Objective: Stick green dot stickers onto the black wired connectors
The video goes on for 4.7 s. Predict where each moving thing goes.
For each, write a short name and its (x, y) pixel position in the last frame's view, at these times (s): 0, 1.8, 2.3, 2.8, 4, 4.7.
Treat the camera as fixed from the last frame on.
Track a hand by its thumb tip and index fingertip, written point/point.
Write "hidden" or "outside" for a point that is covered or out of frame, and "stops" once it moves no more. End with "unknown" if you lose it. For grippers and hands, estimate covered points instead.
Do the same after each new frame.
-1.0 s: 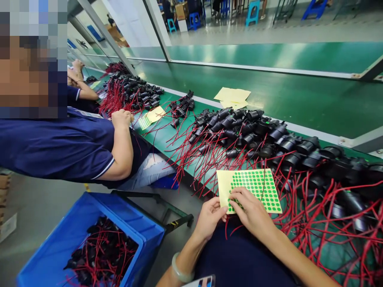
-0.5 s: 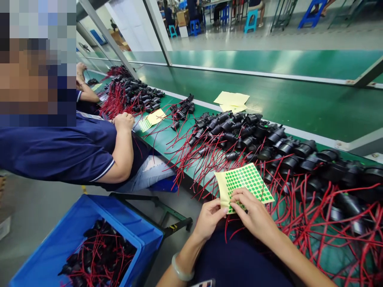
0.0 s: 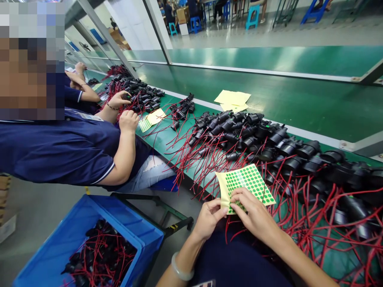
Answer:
black connector with red wires: hidden (176, 114) (179, 104) (173, 128) (197, 185) (198, 185)
green dot sticker: hidden hidden hidden hidden (203, 191) (208, 171)
left hand: (229, 209)/(231, 207) (180, 122)/(182, 123) (185, 102)/(183, 96) (187, 129)/(179, 122) (198, 181)/(200, 177) (199, 179)/(205, 176)

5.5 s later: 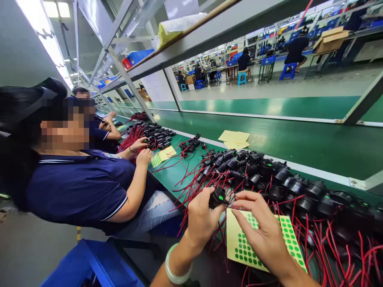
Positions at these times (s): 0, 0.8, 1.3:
black connector with red wires: (217, 198) (209, 159) hidden
left hand: (217, 199)/(216, 193) (212, 163)/(208, 160) (224, 233)/(221, 235)
right hand: (236, 210)/(233, 207) (256, 209)/(250, 203) (261, 233)/(255, 231)

